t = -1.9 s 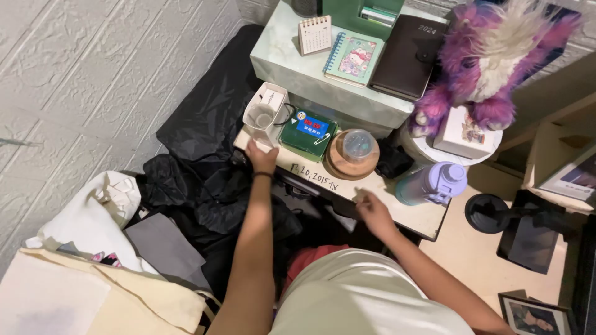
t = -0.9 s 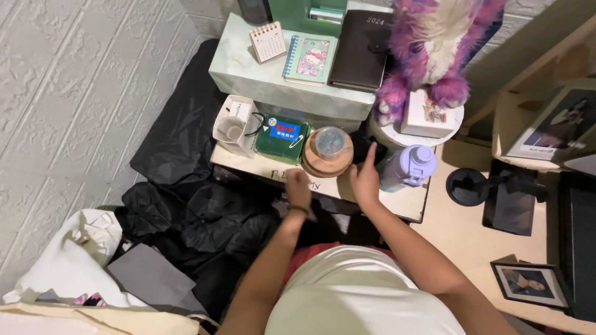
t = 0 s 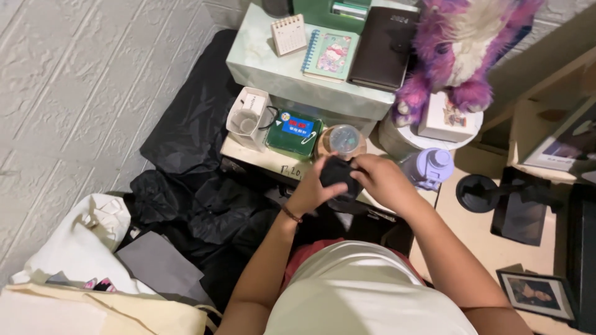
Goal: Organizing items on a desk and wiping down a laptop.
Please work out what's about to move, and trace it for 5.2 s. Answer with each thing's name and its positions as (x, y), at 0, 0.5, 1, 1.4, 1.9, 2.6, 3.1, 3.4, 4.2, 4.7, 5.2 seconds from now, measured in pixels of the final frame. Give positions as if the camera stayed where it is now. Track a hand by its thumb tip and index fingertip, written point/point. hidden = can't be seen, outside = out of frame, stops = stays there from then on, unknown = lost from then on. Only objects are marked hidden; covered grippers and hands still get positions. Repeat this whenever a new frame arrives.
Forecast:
small black pouch: (339, 177) (288, 130) (294, 127) (301, 130) (298, 127) (304, 130) stops
lavender water bottle: (427, 168) (427, 168) (427, 168) (427, 168) (427, 168) (427, 168) (419, 171) (392, 160) (378, 159) (378, 159) (388, 167)
black phone stand: (494, 193) (494, 193) (494, 193) (494, 193) (494, 193) (494, 193) (494, 193) (494, 193) (516, 204) (503, 211) (453, 201)
left hand: (342, 186)/(335, 155) (289, 134)/(276, 130) (289, 134)/(282, 135) (283, 122)/(279, 115) (312, 147)/(310, 129) (328, 171)/(317, 162) (330, 176)/(328, 162) (332, 172)/(324, 160) (432, 234)/(428, 238) (391, 186)/(366, 175) (398, 185)/(369, 172)
right hand: (353, 176)/(354, 168) (348, 159)/(353, 133) (339, 158)/(348, 131) (339, 158)/(348, 131) (340, 157)/(353, 128) (375, 203)/(377, 195) (395, 185)/(425, 167) (374, 178)/(404, 154) (494, 213)/(508, 213) (495, 205)/(502, 198) (436, 191)/(439, 188)

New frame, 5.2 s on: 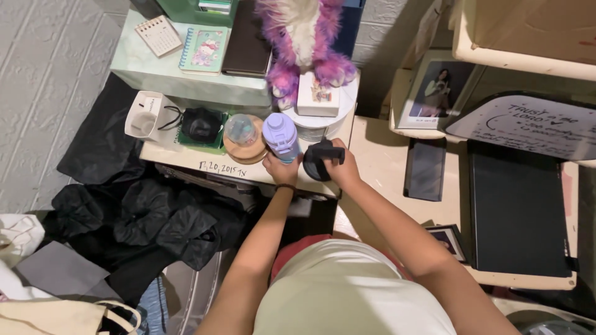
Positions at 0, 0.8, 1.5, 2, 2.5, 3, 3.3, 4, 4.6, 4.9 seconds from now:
black phone stand: (322, 157) (315, 148) (323, 143) stops
black compartment organizer: (425, 168) (422, 158) (315, 234) (262, 248) (291, 212) (285, 214) (289, 203) (342, 121) outside outside
left hand: (301, 154)/(273, 147) (313, 168)/(304, 150) (315, 245)/(302, 230) (239, 254)/(239, 242) (264, 224)/(272, 206) (252, 199)/(269, 189) (253, 194)/(264, 178) (289, 132)/(271, 98) outside outside
right hand: (321, 151)/(325, 148) (397, 175)/(435, 154) (327, 274)/(319, 230) (268, 261)/(273, 228) (298, 235)/(308, 203) (296, 248)/(308, 205) (316, 244)/(325, 203) (385, 162)/(405, 118) (412, 28)/outside (409, 35)/(444, 17)

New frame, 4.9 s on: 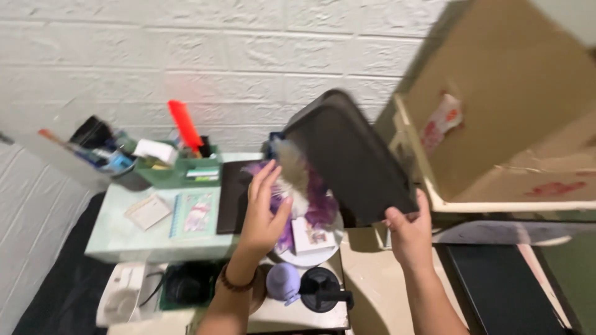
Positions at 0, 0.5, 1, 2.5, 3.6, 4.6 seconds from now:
black compartment organizer: (350, 156) (376, 211) (445, 266) hidden (312, 119) (309, 125)
left hand: (289, 201)/(279, 169) (315, 206)/(308, 179) (375, 244)/(379, 200) unknown
right hand: (394, 212)/(411, 186) (426, 270)/(447, 236) outside/(532, 291) (445, 276)/(443, 236) (358, 117)/(350, 119) (357, 132)/(351, 138)

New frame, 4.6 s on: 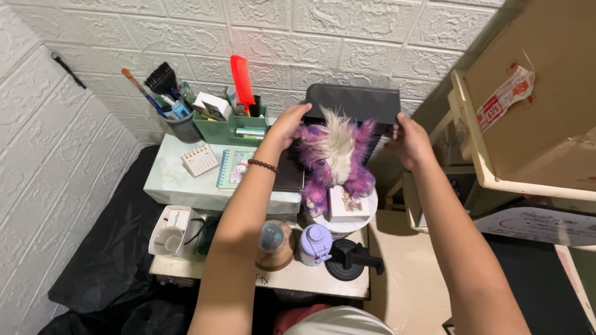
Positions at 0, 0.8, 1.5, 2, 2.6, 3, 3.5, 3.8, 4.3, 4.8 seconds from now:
black compartment organizer: (353, 103) (250, 139) (225, 165) (215, 168) (226, 178) (238, 185) (275, 169) (284, 157) (280, 152) (269, 187)
brown 2024 planner: (290, 171) (290, 171) (285, 149) (282, 150) (290, 134) (284, 122) (310, 102) (303, 107) (278, 101) (272, 144)
left hand: (309, 104)/(309, 107) (238, 179)/(214, 168) (195, 209)/(204, 191) (190, 213)/(201, 195) (199, 220)/(201, 202) (213, 224)/(214, 208) (270, 203)/(257, 191) (283, 186)/(263, 175) (296, 197)/(278, 169) (279, 191)/(267, 176)
right hand: (402, 114)/(395, 121) (302, 148)/(302, 142) (293, 186)/(276, 166) (265, 186)/(268, 153) (291, 165)/(291, 147) (289, 141)/(290, 138) (340, 97)/(338, 100) (338, 98)/(336, 99) (292, 122)/(291, 120) (267, 184)/(263, 163)

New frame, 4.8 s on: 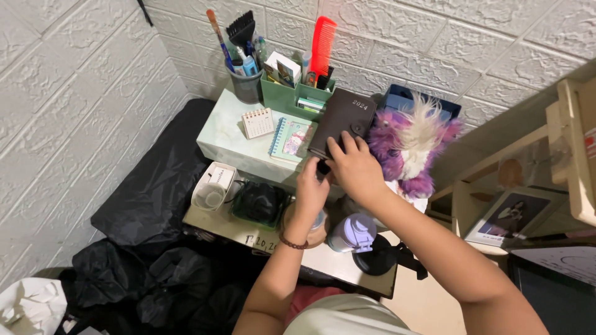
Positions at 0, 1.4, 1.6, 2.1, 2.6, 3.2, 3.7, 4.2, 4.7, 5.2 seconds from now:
black compartment organizer: (323, 168) (337, 167) (337, 166) (333, 167) (336, 168) (339, 188) (317, 199) (243, 188) (208, 190) (184, 229)
brown 2024 planner: (344, 124) (348, 123) (347, 122) (348, 123) (348, 124) (347, 139) (354, 154) (348, 141) (351, 137) (349, 170)
left hand: (334, 175)/(324, 157) (332, 168)/(318, 132) (331, 166)/(311, 131) (306, 164)/(302, 144) (313, 157)/(312, 139) (329, 163)/(326, 145) (296, 201)/(296, 172) (211, 225)/(205, 186) (184, 224)/(167, 192) (198, 264)/(169, 250)
right hand: (329, 165)/(330, 143) (366, 161)/(364, 139) (366, 161)/(363, 139) (356, 168)/(359, 142) (361, 161)/(364, 142) (364, 165)/(360, 162) (375, 167)/(369, 169) (361, 161)/(365, 152) (356, 168)/(371, 144) (329, 247)/(322, 218)

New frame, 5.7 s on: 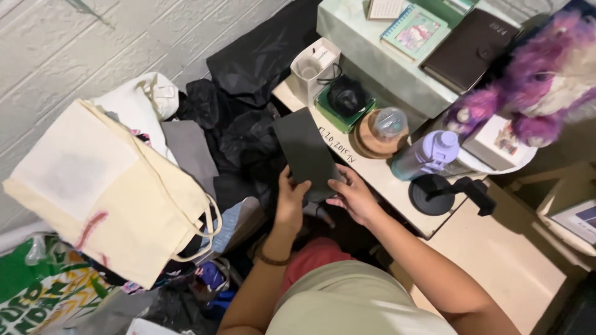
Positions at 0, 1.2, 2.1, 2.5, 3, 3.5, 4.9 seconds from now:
small black pouch: (346, 96) hidden (347, 99) (343, 103) (341, 102) (343, 103) (334, 92)
black compartment organizer: (307, 154) (305, 133) (314, 131) (313, 133) (310, 132) (312, 132) hidden
white compartment organizer: (316, 69) (316, 68) (296, 89) (293, 90) (291, 90) (293, 89) (317, 68)
green plastic case: (342, 106) (342, 106) (340, 111) (339, 113) (338, 113) (338, 114) (333, 115)
left hand: (307, 183)/(297, 163) (308, 144)/(298, 138) (306, 133)/(290, 127) (304, 133)/(288, 125) (301, 133)/(285, 124) (303, 133)/(287, 125) (314, 103)/(291, 72)
right hand: (333, 181)/(331, 166) (324, 89)/(316, 83) (346, 115)/(359, 92) (339, 132)/(353, 88) (337, 133)/(351, 87) (339, 132)/(351, 85) (333, 123)/(346, 74)

